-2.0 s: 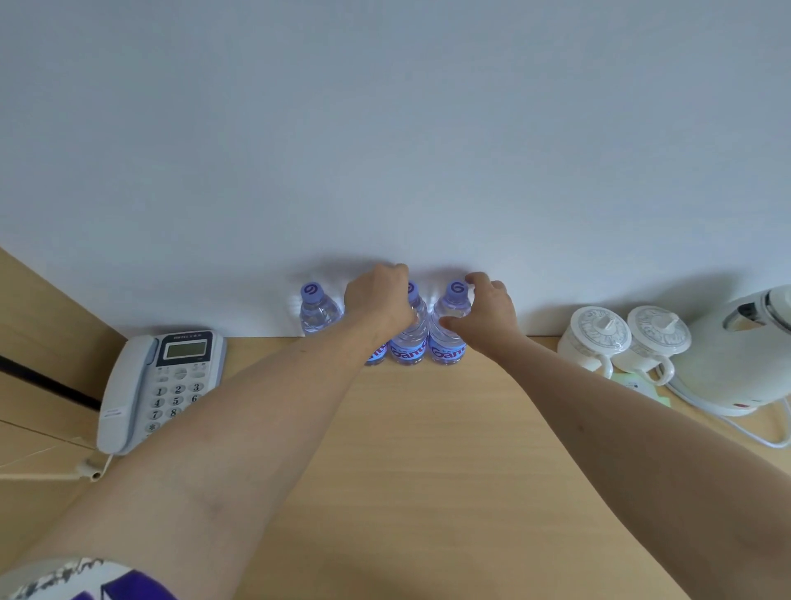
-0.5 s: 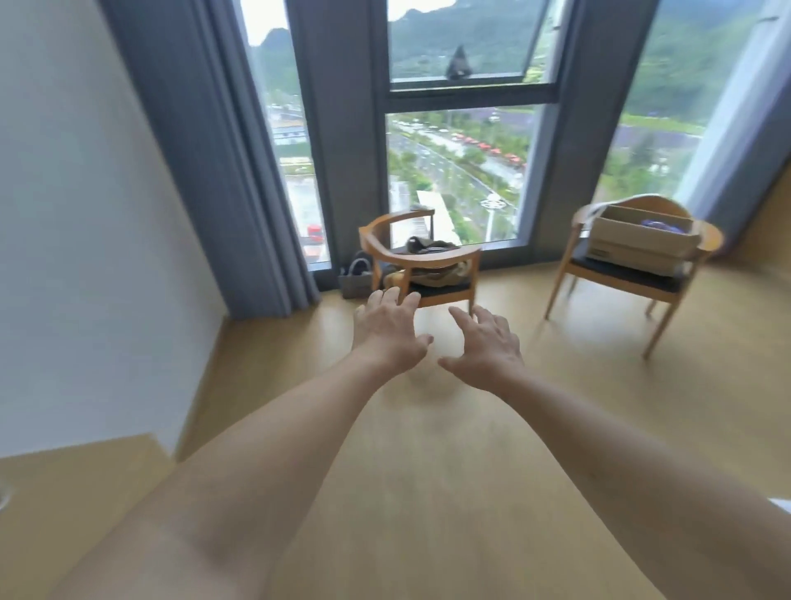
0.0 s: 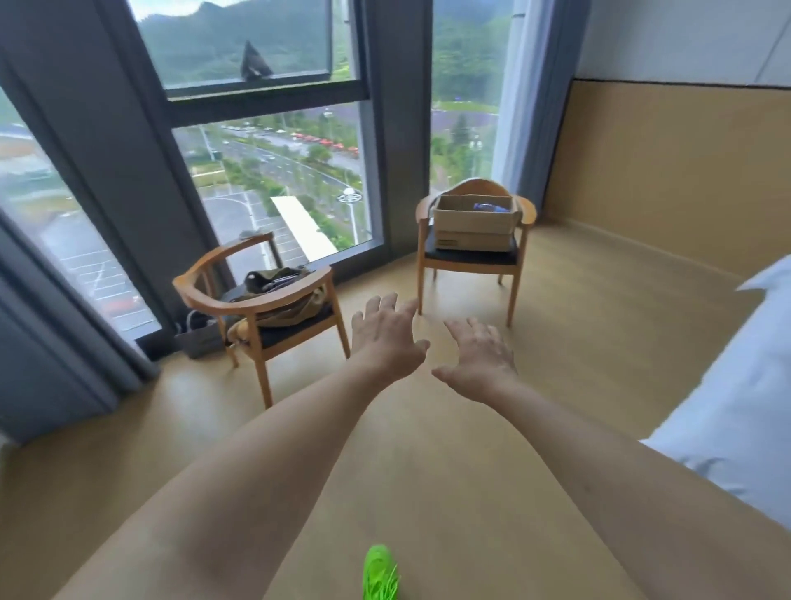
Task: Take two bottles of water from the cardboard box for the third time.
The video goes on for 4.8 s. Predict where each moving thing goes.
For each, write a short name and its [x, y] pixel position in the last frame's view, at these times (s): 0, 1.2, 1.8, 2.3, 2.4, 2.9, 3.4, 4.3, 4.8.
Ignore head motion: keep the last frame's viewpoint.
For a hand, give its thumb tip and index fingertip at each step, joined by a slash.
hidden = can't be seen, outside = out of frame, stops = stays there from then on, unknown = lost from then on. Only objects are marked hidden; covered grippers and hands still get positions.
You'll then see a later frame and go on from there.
water bottle with blue label: hidden hidden hidden [482, 221] [482, 221] [482, 221] [481, 223] [463, 188] [406, 153]
water bottle with blue label: [491, 208] [491, 208] [491, 208] [491, 208] [491, 208] [491, 208] [489, 214] [476, 188] [420, 152]
left hand: [428, 340]/[414, 298] [520, 189]/[516, 170] [505, 176]/[500, 163] [487, 171]/[482, 163] [485, 175]/[479, 169] [483, 203]/[474, 205] [486, 221]/[471, 223] [471, 187]/[457, 190] [413, 154]/[395, 154]
right hand: [431, 365]/[447, 316] [524, 197]/[538, 178] [509, 182]/[517, 169] [496, 176]/[503, 169] [494, 180]/[500, 173] [489, 201]/[493, 199] [492, 218]/[492, 210] [474, 191]/[478, 184] [420, 159]/[421, 150]

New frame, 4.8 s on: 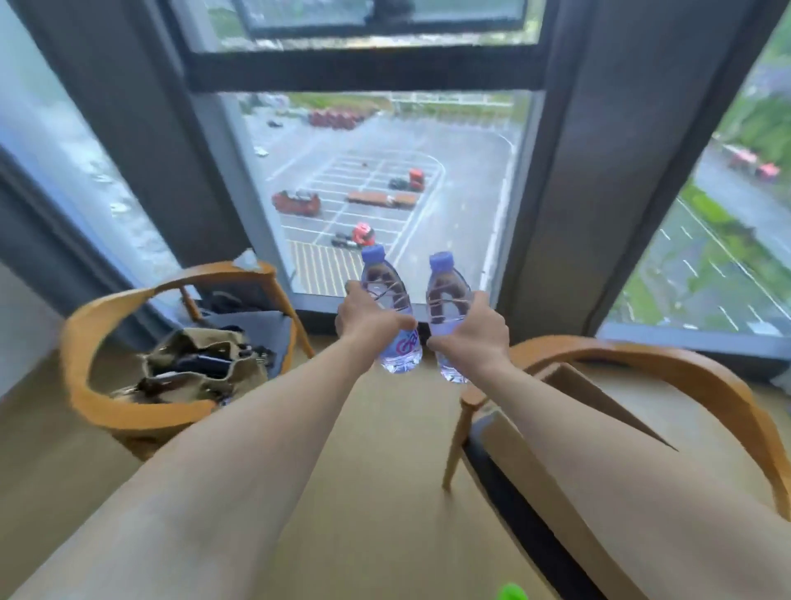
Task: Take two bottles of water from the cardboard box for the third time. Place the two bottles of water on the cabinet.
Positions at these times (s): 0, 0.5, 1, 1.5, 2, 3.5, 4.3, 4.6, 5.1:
water bottle with blue label: [389, 309] outside outside hidden hidden hidden hidden hidden hidden
water bottle with blue label: [450, 317] [26, 358] outside hidden hidden hidden hidden hidden hidden
left hand: [416, 317]/[373, 294] outside outside unknown
right hand: [428, 340]/[460, 311] [15, 399]/[46, 336] outside unknown

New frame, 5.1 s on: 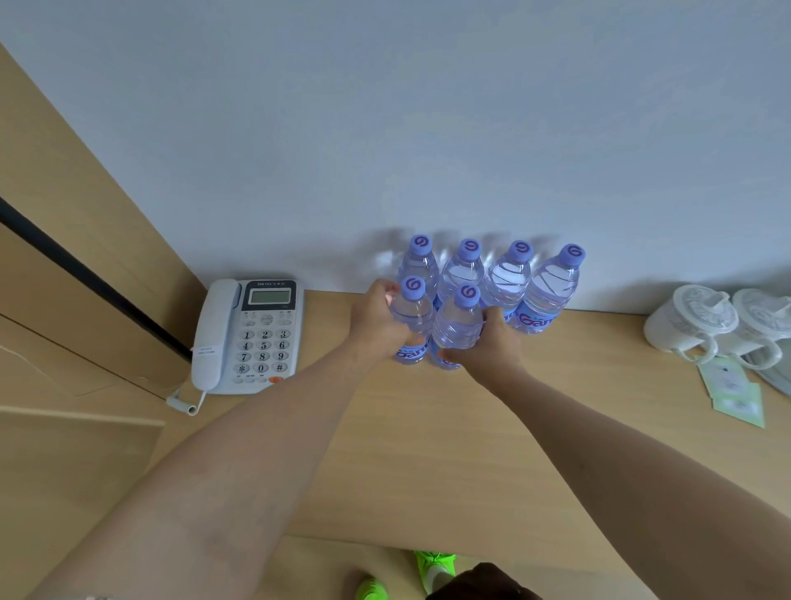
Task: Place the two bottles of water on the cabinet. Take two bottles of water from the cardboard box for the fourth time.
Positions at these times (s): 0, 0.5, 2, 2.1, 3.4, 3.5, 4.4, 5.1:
water bottle with blue label: [412, 319] [411, 315] [416, 335] stops
water bottle with blue label: [456, 325] [457, 320] [461, 346] stops
left hand: [425, 340]/[402, 297] [419, 336]/[396, 299] [503, 321]/[485, 253] [580, 365]/[574, 294] unknown
right hand: [443, 354]/[472, 323] [451, 350]/[469, 323] [523, 385]/[575, 333] [584, 422]/[659, 367] unknown

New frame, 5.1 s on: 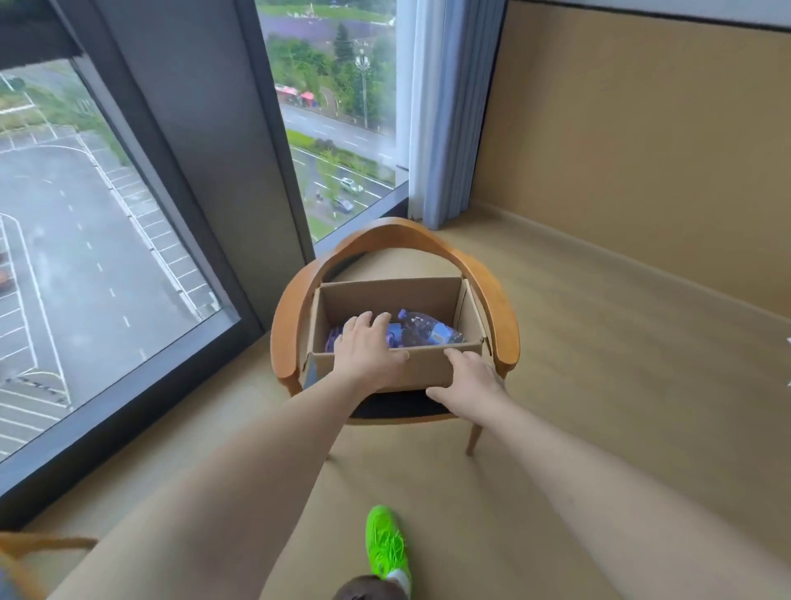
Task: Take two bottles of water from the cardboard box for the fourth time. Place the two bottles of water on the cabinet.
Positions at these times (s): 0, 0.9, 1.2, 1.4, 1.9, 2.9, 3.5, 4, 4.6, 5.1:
water bottle with blue label: hidden [346, 332] [350, 346] [349, 348] [363, 317] outside hidden hidden hidden hidden
water bottle with blue label: [429, 329] [429, 329] [424, 329] [424, 332] [389, 303] outside hidden hidden hidden hidden
left hand: [405, 349]/[384, 310] [388, 341]/[386, 334] [378, 358]/[386, 352] [376, 355]/[383, 352] [359, 322]/[358, 312] unknown
right hand: [425, 386]/[446, 351] [406, 318]/[419, 310] [413, 334]/[425, 320] [419, 336]/[425, 322] [386, 315]/[392, 294] outside unknown

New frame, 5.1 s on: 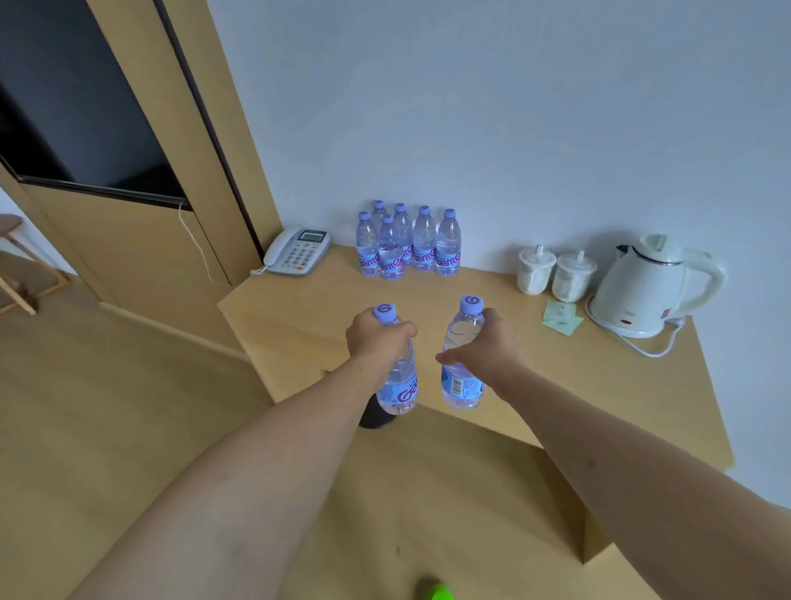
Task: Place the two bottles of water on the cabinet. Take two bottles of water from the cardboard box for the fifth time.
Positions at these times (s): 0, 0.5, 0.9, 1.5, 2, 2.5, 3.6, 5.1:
water bottle with blue label: [394, 362] [401, 287] [410, 253] [413, 249] [407, 248] [408, 244] [404, 244] hidden
water bottle with blue label: [463, 355] [445, 289] [437, 261] [439, 253] [433, 252] [433, 252] [429, 249] hidden
left hand: [413, 329]/[403, 329] [418, 265]/[411, 267] [429, 242]/[420, 241] [431, 244]/[423, 241] [409, 238]/[415, 231] [409, 228]/[420, 227] [407, 233]/[418, 229] outside
right hand: [436, 355]/[467, 325] [421, 287]/[449, 273] [418, 263]/[444, 252] [422, 251]/[446, 245] [429, 249]/[439, 238] [429, 246]/[441, 237] [425, 238]/[441, 240] unknown

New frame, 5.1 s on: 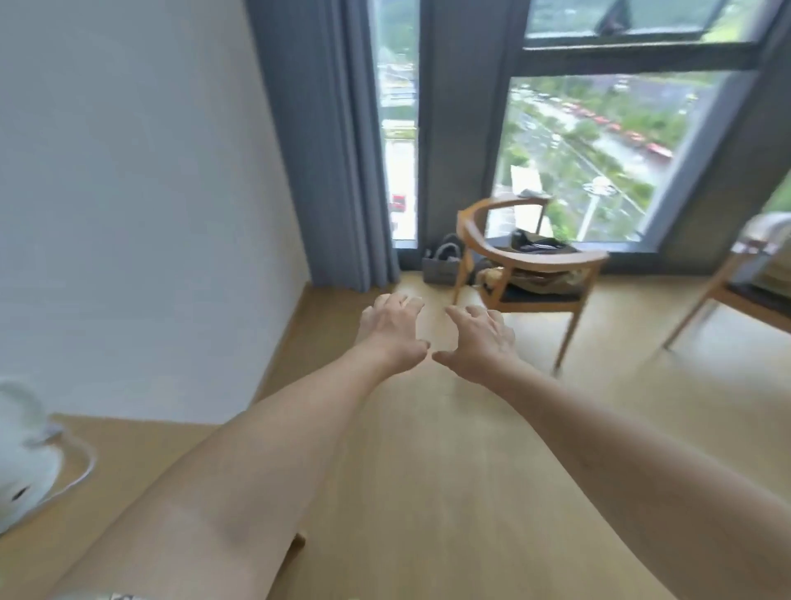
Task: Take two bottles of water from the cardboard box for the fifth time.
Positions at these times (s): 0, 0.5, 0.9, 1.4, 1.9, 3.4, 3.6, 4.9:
left hand: [430, 340]/[420, 300] [636, 285]/[639, 253] [724, 269]/[738, 243] outside outside outside outside outside
right hand: [429, 349]/[446, 306] [629, 296]/[661, 273] [717, 280]/[759, 265] outside outside outside outside outside

